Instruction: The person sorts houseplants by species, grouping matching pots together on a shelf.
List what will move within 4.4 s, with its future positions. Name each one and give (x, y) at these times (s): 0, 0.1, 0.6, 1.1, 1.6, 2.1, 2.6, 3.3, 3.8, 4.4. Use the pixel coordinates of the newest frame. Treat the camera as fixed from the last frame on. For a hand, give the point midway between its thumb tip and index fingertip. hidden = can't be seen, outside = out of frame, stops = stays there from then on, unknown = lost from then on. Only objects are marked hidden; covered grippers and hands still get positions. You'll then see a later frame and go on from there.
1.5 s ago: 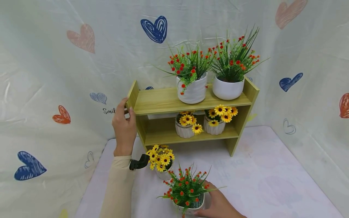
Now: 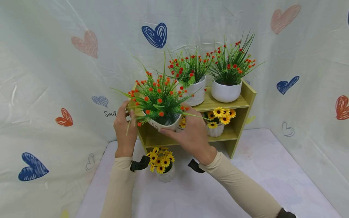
red-flowered plant in cream lettered pot: (162, 109) (159, 103) (152, 92) (150, 88) (152, 87) stops
right hand: (166, 118) (164, 112) (156, 102) (154, 97) (155, 94) (164, 112) (179, 155) (172, 173) (165, 172) (163, 169)

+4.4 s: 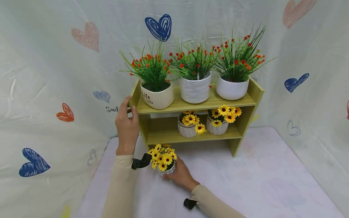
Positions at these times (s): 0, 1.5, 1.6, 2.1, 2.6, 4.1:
yellow daisies in white ribbed pot: (164, 160) (170, 149) (168, 145) (160, 132) (158, 126) (159, 126)
right hand: (164, 166) (168, 155) (167, 151) (161, 139) (160, 134) unknown

